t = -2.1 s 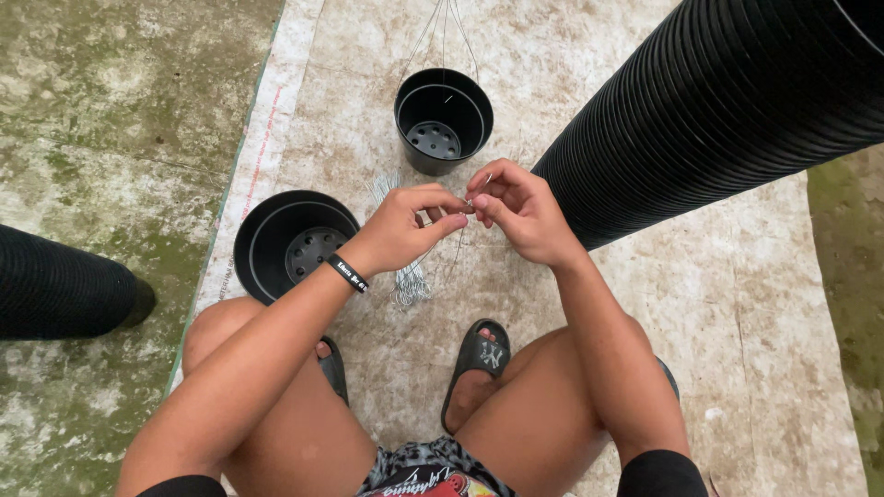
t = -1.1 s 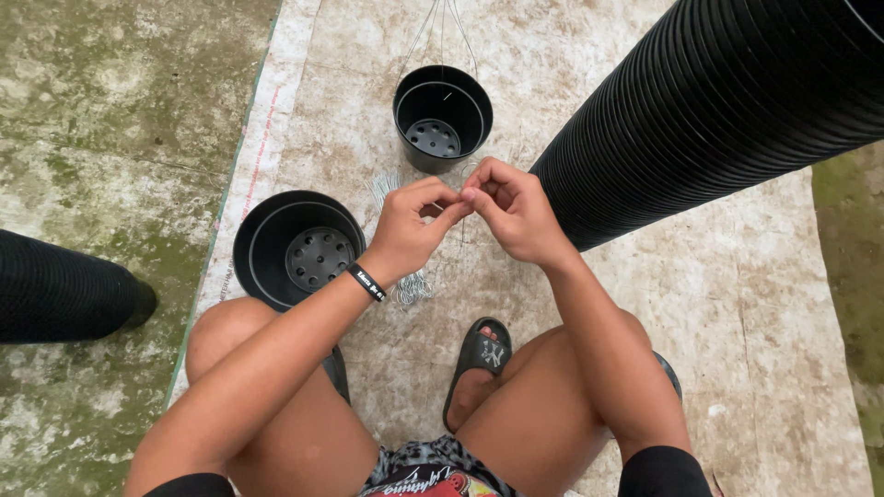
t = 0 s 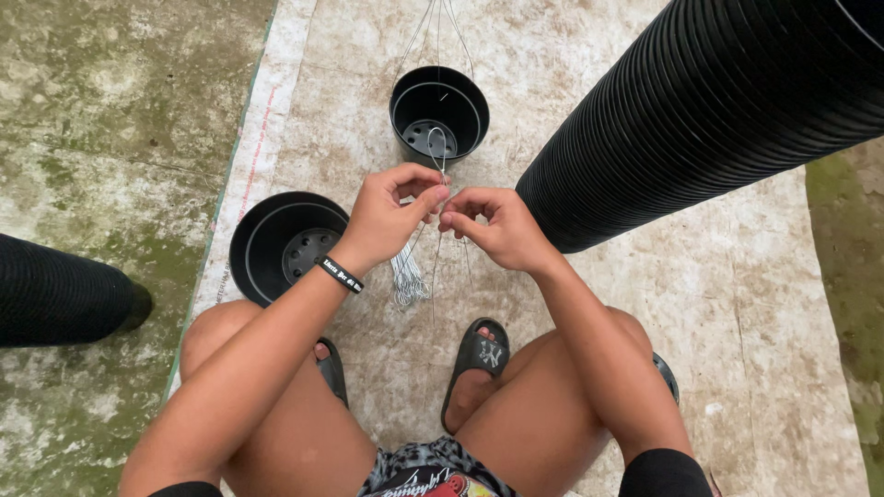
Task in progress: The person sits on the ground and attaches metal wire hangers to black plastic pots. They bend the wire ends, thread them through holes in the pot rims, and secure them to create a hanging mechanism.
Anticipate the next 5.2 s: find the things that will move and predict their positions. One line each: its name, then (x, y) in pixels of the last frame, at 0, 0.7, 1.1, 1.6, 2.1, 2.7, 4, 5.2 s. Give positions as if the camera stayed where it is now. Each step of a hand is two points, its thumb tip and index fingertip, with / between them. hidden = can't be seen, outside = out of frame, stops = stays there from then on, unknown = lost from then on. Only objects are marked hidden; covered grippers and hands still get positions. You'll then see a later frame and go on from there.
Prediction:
three-strand metal wire hanger: (441, 215) (404, 157) (337, 127) (344, 127) (457, 179) (542, 156) (534, 161) (682, 87)
black plastic pot: (291, 247) (291, 247) (291, 247) (291, 247) (291, 247) (291, 247) (302, 254) (417, 292)
left hand: (443, 191)/(445, 184) (389, 141)/(392, 146) (307, 99)/(309, 106) (319, 97)/(321, 104) (449, 185)/(448, 159) (398, 221)/(399, 249) (341, 302)/(343, 301) (323, 337)/(340, 332)
right hand: (445, 218)/(442, 219) (464, 217)/(459, 219) (474, 244)/(476, 249) (480, 230)/(484, 225) (458, 167)/(457, 167) (603, 116)/(590, 128) (557, 129)/(558, 143) outside/(807, 57)

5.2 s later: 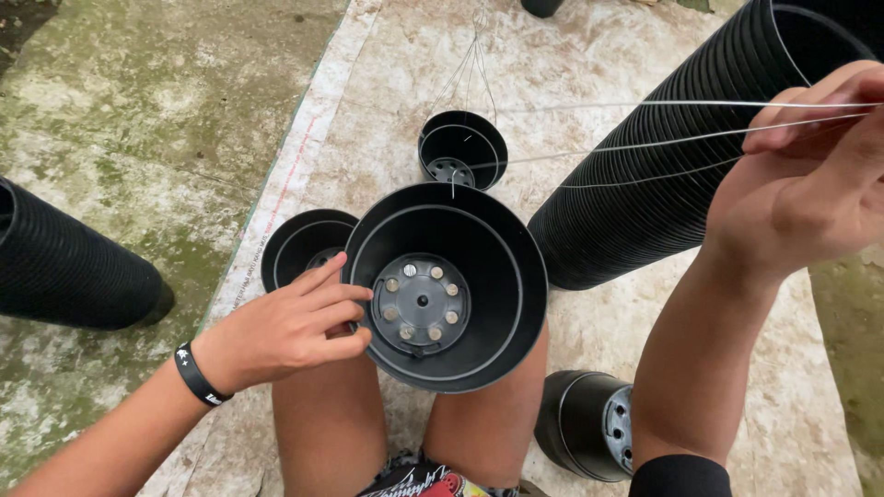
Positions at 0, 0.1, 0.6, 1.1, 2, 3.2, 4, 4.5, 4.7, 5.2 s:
three-strand metal wire hanger: (684, 138) (682, 143) (659, 179) (605, 158) (455, 109) (398, 113) (329, 129) (330, 133) (332, 127) (348, 131)
left hand: (340, 337)/(358, 332) (335, 334)/(354, 329) (328, 286)/(347, 237) (370, 227)/(375, 224) (347, 211)/(348, 209) (359, 223)/(360, 224) (354, 237)/(349, 241) (353, 235)/(352, 238) stops
right hand: (860, 113)/(790, 120) (853, 117)/(785, 126) (848, 116)/(779, 129) (757, 115)/(701, 70) (558, 243)/(553, 231) (516, 264)/(517, 234) (501, 284)/(495, 258) (507, 285)/(500, 259) (509, 283)/(499, 254) (502, 275)/(497, 247)

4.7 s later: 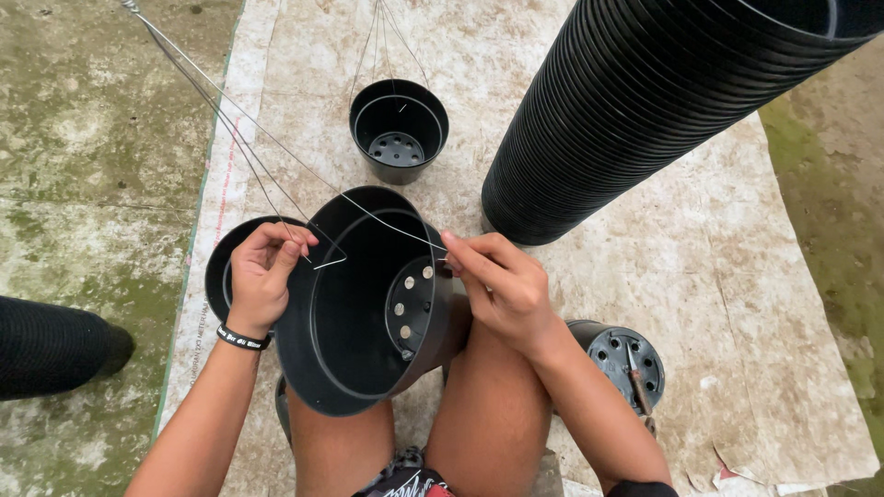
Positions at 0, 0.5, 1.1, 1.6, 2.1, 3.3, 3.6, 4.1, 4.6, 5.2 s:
three-strand metal wire hanger: (235, 133) (255, 133) (370, 89) (433, 98) (410, 103) (431, 83) (431, 83) (409, 91) (318, 67) (349, 95)
black plastic pot: (366, 301) (368, 300) (371, 296) (373, 282) (376, 281) (379, 273) (384, 269) (393, 268) (356, 234) (388, 250)
left hand: (299, 241)/(300, 243) (301, 240)/(301, 241) (301, 242)/(303, 235) (320, 243)/(316, 238) (321, 239)/(317, 235) (322, 230)/(318, 226) (322, 228)/(320, 223) (281, 219)/(277, 214) (311, 214)/(303, 208) (359, 228)/(353, 221)
right hand: (464, 259)/(443, 234) (456, 253)/(441, 226) (469, 226)/(462, 218) (456, 201)/(457, 197) (452, 211)/(449, 191) (438, 204)/(446, 198) (441, 200)/(454, 190) (286, 355)/(318, 291) (411, 249)/(411, 234) (437, 255)/(438, 232)

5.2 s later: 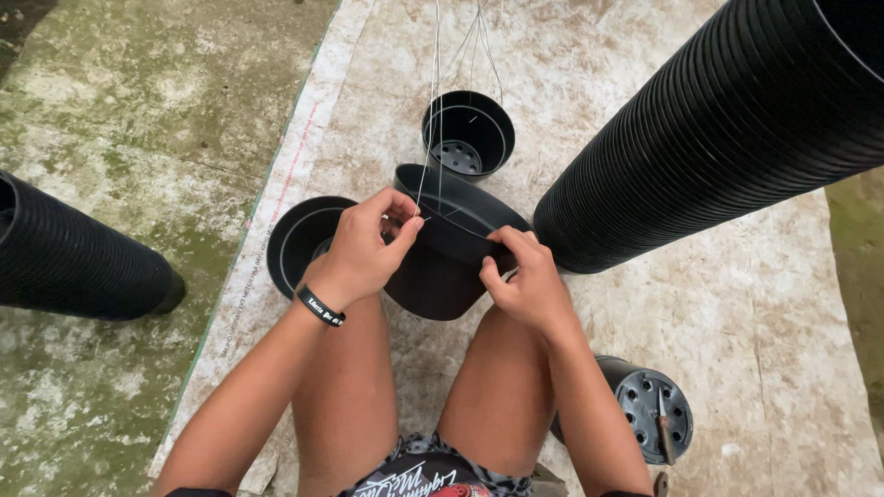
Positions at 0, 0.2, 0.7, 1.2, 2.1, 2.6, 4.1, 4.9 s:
three-strand metal wire hanger: (437, 97) (436, 99) (435, 104) (434, 104) (437, 104) (450, 107) (436, 158) (453, 169)
black plastic pot: (450, 243) (451, 247) (450, 252) (448, 251) (448, 251) (453, 249) (456, 261) (460, 261)
left hand: (418, 220)/(413, 213) (420, 224)/(415, 216) (418, 227)/(413, 219) (417, 226)/(411, 217) (413, 226)/(409, 218) (408, 222)/(403, 219) (444, 318)/(449, 291) (440, 322)/(436, 306)
right hand: (485, 261)/(490, 239) (487, 262)/(491, 243) (485, 264)/(489, 244) (484, 265)/(487, 247) (473, 268)/(480, 248) (455, 265)/(470, 249) (430, 59)/(402, 72) (466, 63)/(446, 84)

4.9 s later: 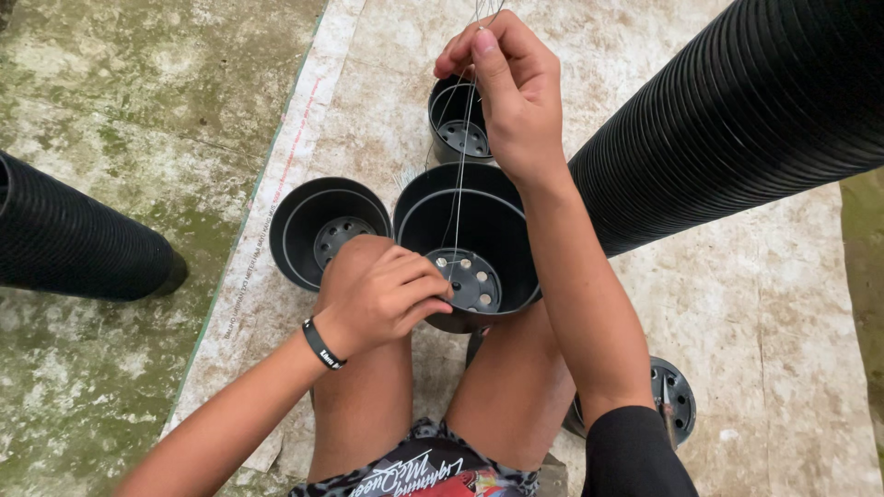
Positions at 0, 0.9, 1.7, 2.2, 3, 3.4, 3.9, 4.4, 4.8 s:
three-strand metal wire hanger: (463, 152) (453, 154) (486, 148) (499, 143) (475, 132) (474, 130) (452, 133) (448, 142) (431, 152)
black plastic pot: (467, 247) (467, 247) (471, 248) (472, 248) (449, 241) (459, 242) (455, 242) (460, 243) (463, 244)
left hand: (445, 309)/(441, 293) (435, 302)/(428, 298) (445, 300)/(437, 270) (442, 296)/(447, 275) (451, 287)/(452, 283) (453, 291)/(450, 288) (441, 291)/(447, 287) (439, 299)/(446, 287) (440, 302)/(442, 295)
right hand: (479, 38)/(457, 61) (464, 56)/(450, 81) (523, 30)/(499, 54) (549, 27)/(528, 49) (468, 266)/(468, 274) (467, 264)/(468, 271) (454, 246)/(457, 254) (453, 286)/(452, 268) (486, 317)/(489, 313)

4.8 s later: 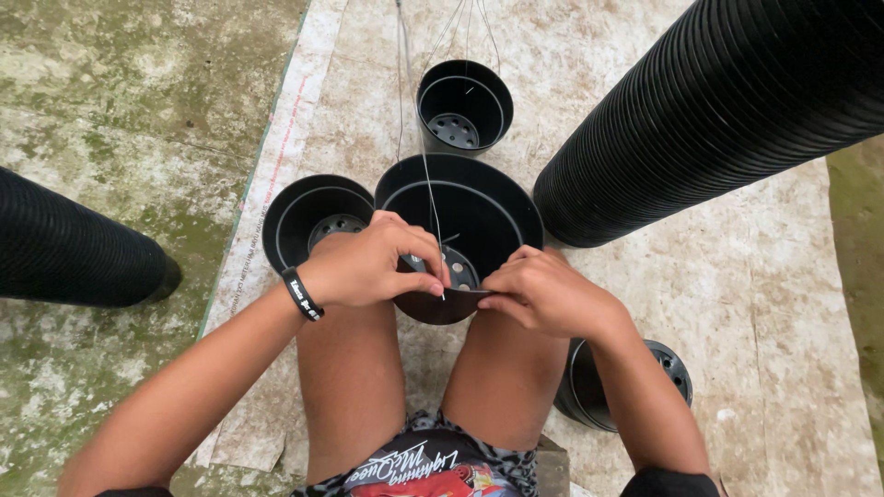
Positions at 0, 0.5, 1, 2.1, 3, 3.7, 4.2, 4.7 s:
three-strand metal wire hanger: (421, 145) (454, 85) (462, 49) (573, 45) (524, 123) (540, 130) (535, 135) (533, 142)
black plastic pot: (457, 236) (493, 187) (506, 165) (456, 300) (447, 235) stops
left hand: (437, 294)/(438, 287) (446, 220)/(442, 216) (430, 185)/(420, 157) (381, 184)/(415, 171) (460, 266)/(446, 258) (463, 268)/(472, 260) (463, 266)/(463, 259) (460, 284)/(459, 277)
right hand: (484, 308)/(486, 303) (469, 265)/(488, 265) (451, 228)/(456, 237) (582, 334)/(563, 318) (468, 218)/(471, 218) (481, 234)/(483, 235) (482, 231)/(486, 237) (478, 258)/(477, 256)

